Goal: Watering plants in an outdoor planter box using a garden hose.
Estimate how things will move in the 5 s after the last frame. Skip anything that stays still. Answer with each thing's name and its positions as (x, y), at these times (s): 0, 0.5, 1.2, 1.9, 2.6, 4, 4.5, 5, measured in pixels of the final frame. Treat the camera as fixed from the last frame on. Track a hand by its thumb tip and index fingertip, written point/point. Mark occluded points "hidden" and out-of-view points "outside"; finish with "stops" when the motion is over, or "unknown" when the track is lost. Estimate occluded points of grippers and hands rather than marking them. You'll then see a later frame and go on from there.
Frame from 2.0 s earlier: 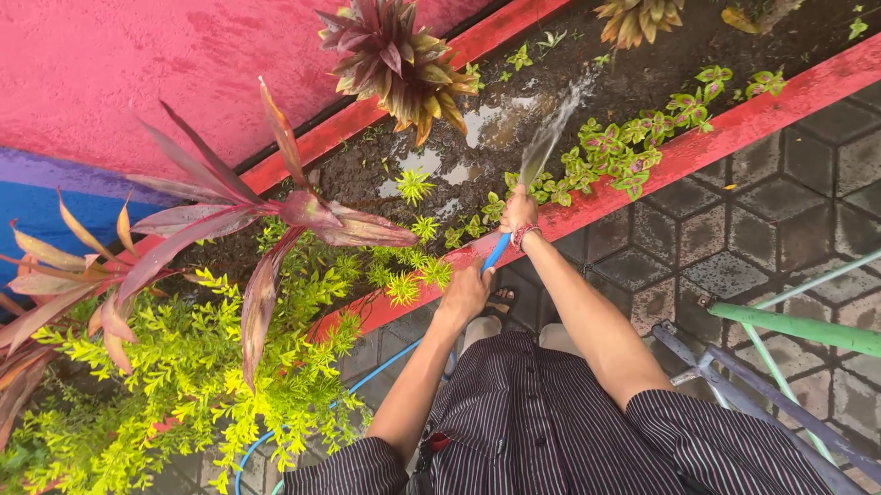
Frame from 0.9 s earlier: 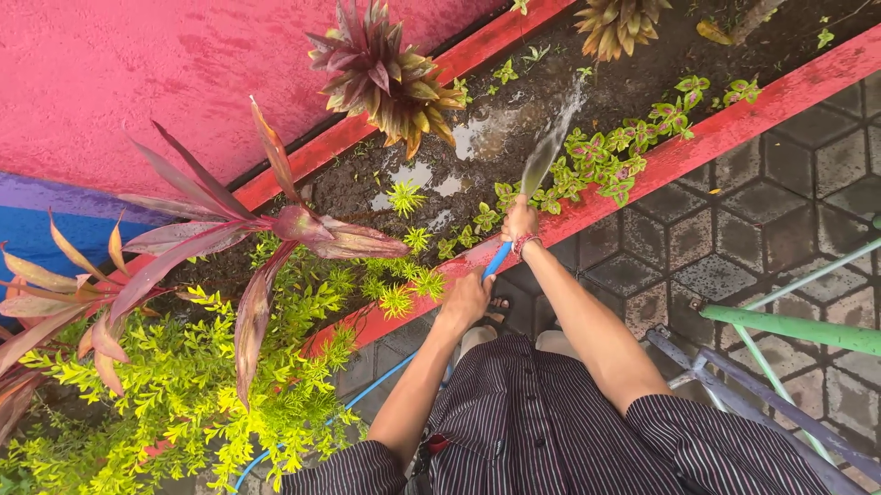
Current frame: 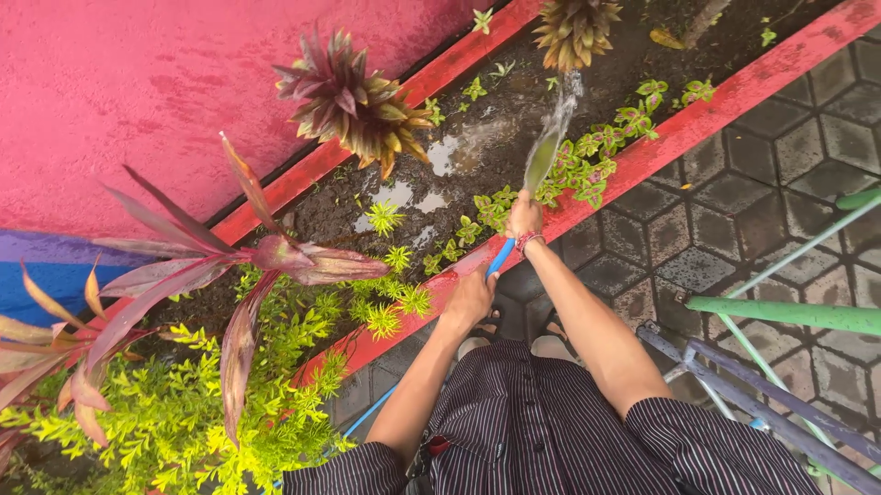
blue garden hose: (500, 257) (545, 231) (581, 218) (578, 221) (573, 222) (565, 224) stops
left hand: (496, 275)/(493, 274) (541, 249)/(538, 243) (579, 235)/(573, 235) (580, 240)/(573, 237) (575, 241)/(570, 242) (564, 244)/(558, 238) stops
right hand: (522, 192)/(514, 211) (579, 161)/(566, 184) (618, 146)/(601, 168) (612, 147)/(592, 170) (606, 150)/(589, 170) (594, 152)/(579, 170) (582, 149)/(568, 168) (577, 146)/(565, 166)

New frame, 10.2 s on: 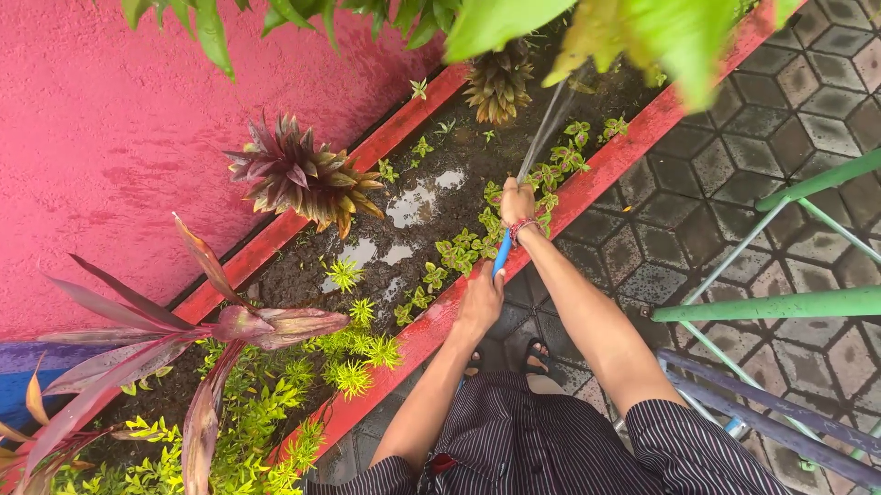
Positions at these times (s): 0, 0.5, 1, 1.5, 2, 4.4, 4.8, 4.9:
blue garden hose: (502, 252) (502, 250) (481, 258) (461, 256) (456, 242) outside outside outside
left hand: (508, 274)/(503, 270) (508, 275)/(504, 271) (479, 278)/(475, 275) (462, 276)/(461, 273) (464, 267)/(455, 253) outside outside outside
right hand: (508, 185)/(503, 199) (506, 185)/(503, 197) (487, 196)/(480, 211) (460, 185)/(457, 203) (459, 151)/(460, 182) outside outside outside

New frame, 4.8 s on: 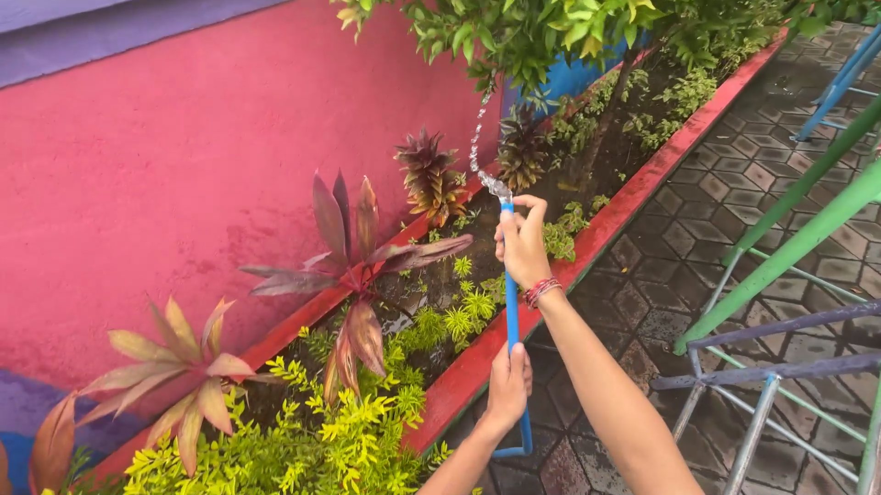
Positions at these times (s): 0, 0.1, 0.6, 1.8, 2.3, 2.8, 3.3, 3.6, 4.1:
blue garden hose: (512, 319) (512, 321) (510, 334) (516, 356) (523, 364) (505, 344) (542, 327) (568, 311) (615, 218)
right hand: (506, 210)/(512, 208) (505, 218)/(509, 208) (512, 232)/(510, 217) (518, 243)/(512, 229) (515, 251)/(505, 235) (480, 239)/(470, 228) (568, 199)/(564, 185) (581, 151)/(574, 137) (631, 31)/(624, 22)

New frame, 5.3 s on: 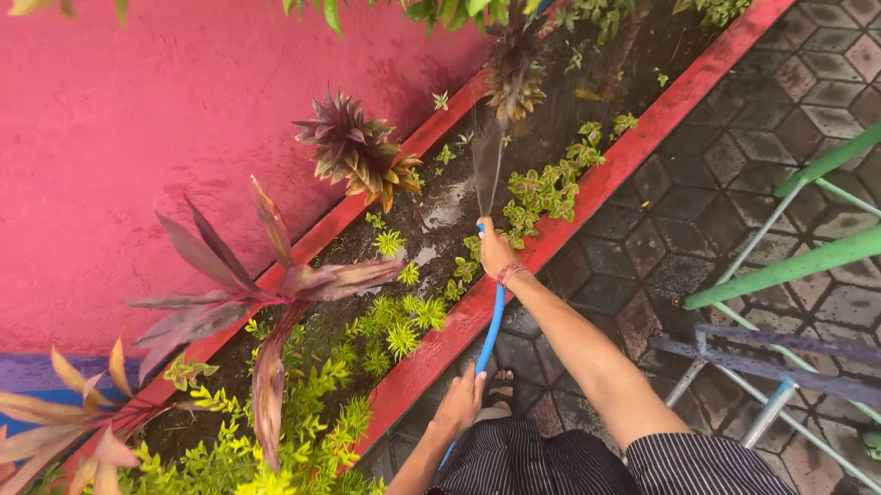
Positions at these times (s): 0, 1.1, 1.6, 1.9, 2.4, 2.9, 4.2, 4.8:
blue garden hose: (493, 327) (554, 258) (538, 267) (521, 289) (467, 338) (465, 358) (507, 325) (551, 275)
left hand: (483, 373)/(480, 379) (555, 286)/(544, 285) (535, 302)/(525, 304) (515, 319)/(508, 324) (462, 372)/(464, 393) (456, 392)/(454, 415) (494, 351)/(491, 367) (549, 302)/(547, 315)
right hand: (481, 236)/(478, 226) (543, 161)/(537, 150) (534, 181)/(529, 165) (515, 207)/(508, 187) (447, 265)/(437, 251) (453, 299)/(451, 285) (509, 267)/(511, 245) (556, 198)/(556, 188)

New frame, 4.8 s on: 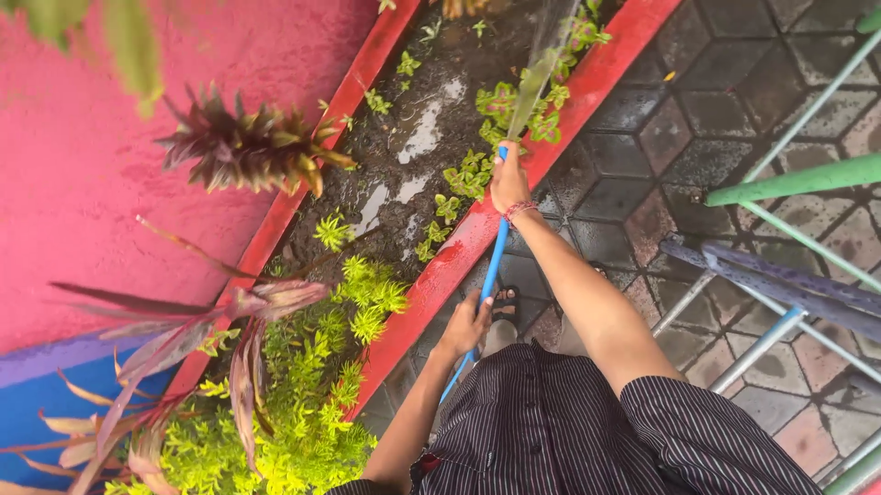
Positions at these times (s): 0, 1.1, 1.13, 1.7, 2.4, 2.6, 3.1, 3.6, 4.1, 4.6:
blue garden hose: (494, 264) (535, 166) (534, 164) (511, 159) (513, 128) (519, 137) (570, 111) (617, 78) (652, 47) (628, 38)
left hand: (490, 300)/(492, 308) (536, 180)/(544, 184) (535, 177)/(543, 181) (488, 72)/(498, 81) (508, 34)/(516, 27) (517, 45)/(525, 53) (564, 20)/(574, 41) outside/(618, 13) outside outside
right hand: (499, 161)/(499, 146) (502, 75)/(496, 58) (500, 72)/(494, 55) (561, 45)/(565, 9) (717, 208)/(720, 200) (684, 206)/(686, 201) (661, 198)/(655, 196) (666, 167)/(660, 171) (702, 146)/(699, 147) (698, 90)/(695, 90)

